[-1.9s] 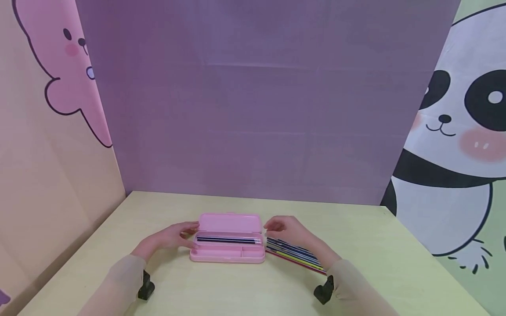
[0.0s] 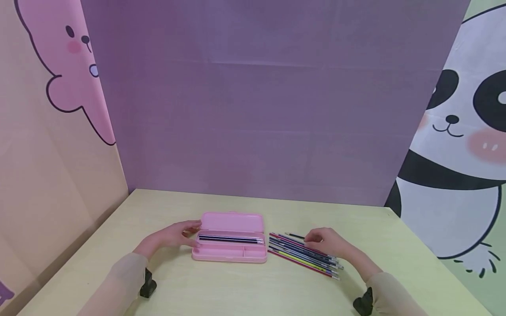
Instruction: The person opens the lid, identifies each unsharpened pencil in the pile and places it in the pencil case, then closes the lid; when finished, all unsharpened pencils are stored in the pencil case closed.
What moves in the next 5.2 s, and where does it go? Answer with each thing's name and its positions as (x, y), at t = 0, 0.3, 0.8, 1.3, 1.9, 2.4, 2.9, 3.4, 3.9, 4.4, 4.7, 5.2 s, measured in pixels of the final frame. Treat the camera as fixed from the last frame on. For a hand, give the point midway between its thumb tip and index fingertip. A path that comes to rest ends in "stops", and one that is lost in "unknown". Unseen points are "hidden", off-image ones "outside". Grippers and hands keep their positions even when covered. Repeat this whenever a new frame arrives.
red unsharpened pencil: (300, 243) (300, 243) (300, 243) (300, 243) (300, 244) (301, 242) (298, 234) (298, 261) (285, 281) (285, 281) (285, 282) (292, 269)
right hand: (312, 241) (314, 243) (317, 245) (319, 245) (321, 245) (321, 244) (320, 237) (316, 234) (305, 250) (291, 272) (295, 282) (304, 272)

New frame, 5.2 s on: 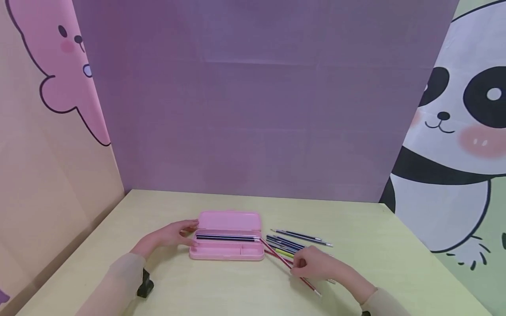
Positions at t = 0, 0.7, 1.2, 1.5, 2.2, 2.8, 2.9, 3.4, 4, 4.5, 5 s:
red unsharpened pencil: (289, 266) (281, 245) (270, 238) (260, 236) (243, 239) (235, 240) (233, 240) (229, 240) stops
right hand: (301, 269) (301, 244) (293, 236) (284, 233) (267, 235) (260, 236) (258, 237) (253, 236) (252, 238) (251, 238) (253, 233)

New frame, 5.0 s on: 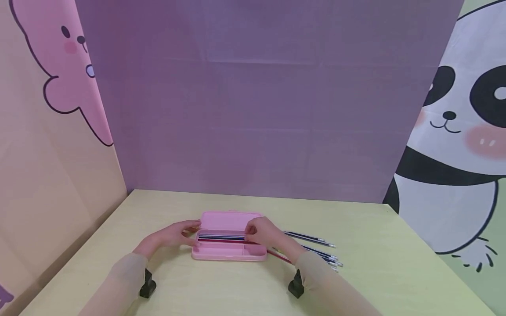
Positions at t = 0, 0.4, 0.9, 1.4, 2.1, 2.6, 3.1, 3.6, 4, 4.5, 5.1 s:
dark blue unsharpened pencil: hidden hidden hidden hidden (303, 248) (303, 248) (303, 248) (304, 248) (303, 248) (301, 237) (287, 232)
right hand: (255, 234) (259, 229) (270, 230) (286, 232) (310, 241) (318, 247) (326, 250) (327, 251) (327, 252) (327, 242) (313, 235)

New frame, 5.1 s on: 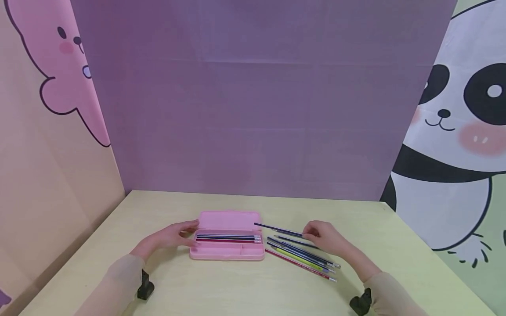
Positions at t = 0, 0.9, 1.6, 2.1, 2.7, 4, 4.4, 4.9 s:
dark blue unsharpened pencil: (285, 231) (254, 229) (236, 235) (229, 238) stops
right hand: (310, 233) (283, 229) (264, 232) (257, 235) (254, 236) (269, 227) (284, 230) (300, 235)

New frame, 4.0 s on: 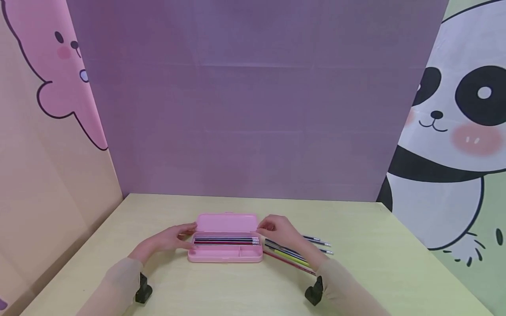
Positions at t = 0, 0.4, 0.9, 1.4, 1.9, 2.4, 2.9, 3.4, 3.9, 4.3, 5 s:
dark blue unsharpened pencil: (298, 252) (298, 252) (298, 252) (298, 252) (298, 252) (298, 252) (297, 251) (297, 249) (285, 237) (276, 235) (257, 233)
right hand: (266, 228) (282, 231) (297, 236) (306, 243) (314, 252) (317, 254) (317, 256) (319, 250) (310, 238) (302, 235) (284, 232)

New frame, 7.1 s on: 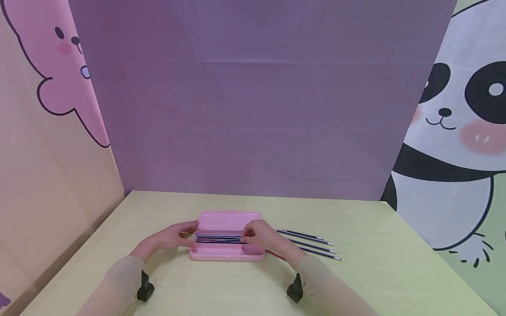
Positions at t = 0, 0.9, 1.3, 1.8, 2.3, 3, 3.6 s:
right hand: (252, 237) (252, 238) (255, 236) (263, 233) (275, 233) (292, 240) (305, 250)

